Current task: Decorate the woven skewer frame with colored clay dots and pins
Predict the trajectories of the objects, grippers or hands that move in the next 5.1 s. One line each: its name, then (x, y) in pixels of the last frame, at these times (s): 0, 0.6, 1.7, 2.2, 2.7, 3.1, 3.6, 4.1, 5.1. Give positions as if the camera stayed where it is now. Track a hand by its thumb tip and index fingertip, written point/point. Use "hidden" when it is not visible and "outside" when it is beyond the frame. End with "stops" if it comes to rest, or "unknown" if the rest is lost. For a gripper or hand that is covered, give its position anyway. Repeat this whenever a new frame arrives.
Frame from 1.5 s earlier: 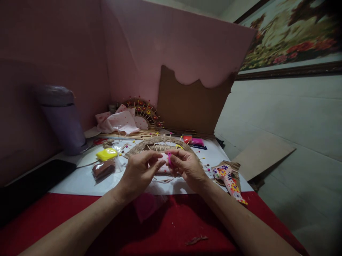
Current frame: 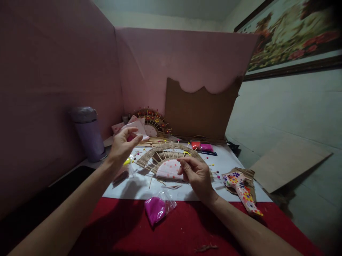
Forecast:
plastic bag of yellow clay: (126, 163) (122, 160) (122, 143) (176, 155) (169, 159) (169, 160) (167, 162) stops
left hand: (143, 137)/(140, 132) (120, 151)/(123, 146) (127, 143)/(125, 145) (177, 158)/(178, 160) (169, 161)/(172, 162) (169, 162)/(172, 162) (170, 163)/(174, 163) (169, 161)/(173, 162) (168, 160)/(172, 163)
right hand: (181, 161)/(177, 163) (182, 163)/(177, 162) (178, 165)/(178, 173) (190, 152)/(182, 164) (178, 162)/(174, 162) (179, 159)/(174, 162) (175, 164)/(172, 165) (176, 161)/(172, 165) (176, 160)/(173, 166)

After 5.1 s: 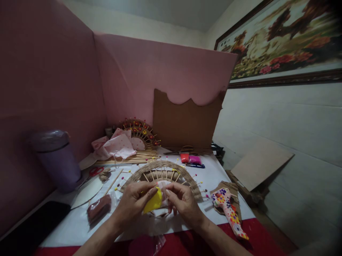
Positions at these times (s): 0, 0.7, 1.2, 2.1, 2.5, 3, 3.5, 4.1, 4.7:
plastic bag of yellow clay: (154, 200) (153, 201) (152, 201) (151, 205) (153, 201) (159, 184) (153, 190) (151, 190) (158, 191)
left hand: (156, 190)/(161, 190) (156, 190)/(160, 192) (154, 187)/(158, 188) (154, 191)/(157, 192) (154, 188)/(157, 188) (165, 204)/(158, 216) (159, 204)/(154, 217) (159, 206)/(155, 219) (158, 189)/(158, 181)
right hand: (165, 190)/(162, 195) (163, 194)/(161, 192) (166, 193)/(165, 197) (167, 202)/(166, 205) (167, 197)/(169, 203) (167, 204)/(163, 207) (171, 202)/(166, 207) (166, 203)/(157, 195) (168, 191)/(162, 184)

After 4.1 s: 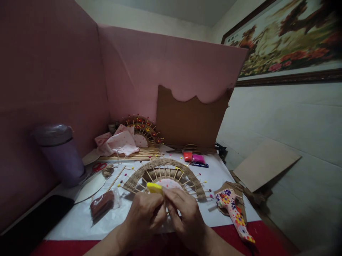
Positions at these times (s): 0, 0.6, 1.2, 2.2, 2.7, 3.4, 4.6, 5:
plastic bag of yellow clay: (155, 188) (162, 189) (157, 193) (157, 195) (160, 196) (157, 200) stops
small lump of yellow clay: hidden hidden hidden hidden hidden (169, 194) (175, 185) (173, 193)
left hand: (163, 204)/(159, 217) (162, 187)/(162, 179) (161, 184)/(157, 184) (164, 187)/(159, 188) (166, 187)/(160, 190) (165, 191)/(160, 191) (162, 187)/(158, 189) (163, 192)/(158, 190)
right hand: (170, 202)/(161, 193) (172, 190)/(166, 182) (166, 197)/(164, 195) (165, 197)/(165, 200) (168, 192)/(169, 194) (165, 199)/(165, 195) (172, 189)/(172, 193) (169, 198)/(165, 196)

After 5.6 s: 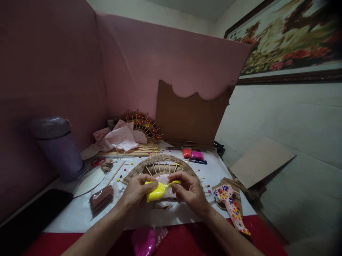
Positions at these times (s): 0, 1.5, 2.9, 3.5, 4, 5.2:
plastic bag of yellow clay: (156, 192) (156, 180) (155, 182) (162, 190) (166, 198) (164, 204)
small lump of yellow clay: (176, 183) (184, 182) (194, 179) (186, 186) (186, 186) (184, 189)
left hand: (163, 183)/(157, 183) (159, 177)/(155, 175) (160, 177)/(157, 177) (165, 182)/(164, 181) (165, 185)/(164, 189) (167, 188)/(165, 194)
right hand: (171, 185)/(170, 183) (175, 178)/(172, 176) (179, 175)/(176, 175) (172, 182)/(175, 188) (172, 183)/(174, 188) (170, 187)/(173, 192)

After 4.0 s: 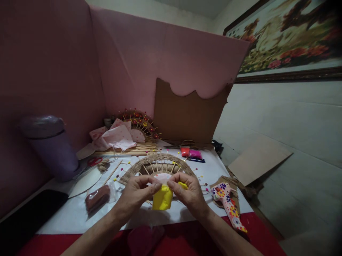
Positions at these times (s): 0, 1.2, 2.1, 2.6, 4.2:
plastic bag of yellow clay: (162, 197) (161, 204) (160, 199) (161, 197) (126, 161)
left hand: (162, 184)/(161, 189) (164, 188)/(161, 193) (159, 180)/(158, 187) (158, 178)/(157, 184) (124, 152)/(122, 152)
right hand: (169, 182)/(171, 187) (167, 187)/(170, 191) (169, 180)/(169, 184) (171, 179)/(172, 185) (180, 169)/(176, 172)

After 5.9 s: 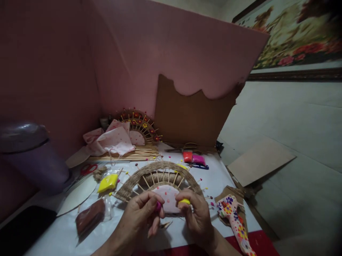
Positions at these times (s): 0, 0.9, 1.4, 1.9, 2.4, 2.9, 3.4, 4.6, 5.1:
small lump of magenta clay: (159, 206) (157, 208) (158, 206) (159, 204) (155, 215) hidden hidden hidden hidden
small lump of yellow clay: (185, 203) (188, 196) (184, 199) (179, 203) (174, 206) (170, 219) (164, 208) (158, 211) (162, 211)
left hand: (160, 198)/(163, 205) (159, 197)/(161, 203) (160, 198)/(162, 201) (160, 198)/(164, 207) (161, 226)/(161, 218) (176, 226)/(166, 224) (165, 209)/(163, 201) (169, 214)/(165, 211) (163, 203)/(163, 202)
right hand: (180, 203)/(175, 203) (180, 194)/(174, 193) (181, 194)/(172, 196) (178, 197)/(172, 198) (166, 214)/(172, 195) (164, 224)/(166, 197) (168, 213)/(169, 209) (166, 215)/(163, 216) (168, 216)/(167, 216)

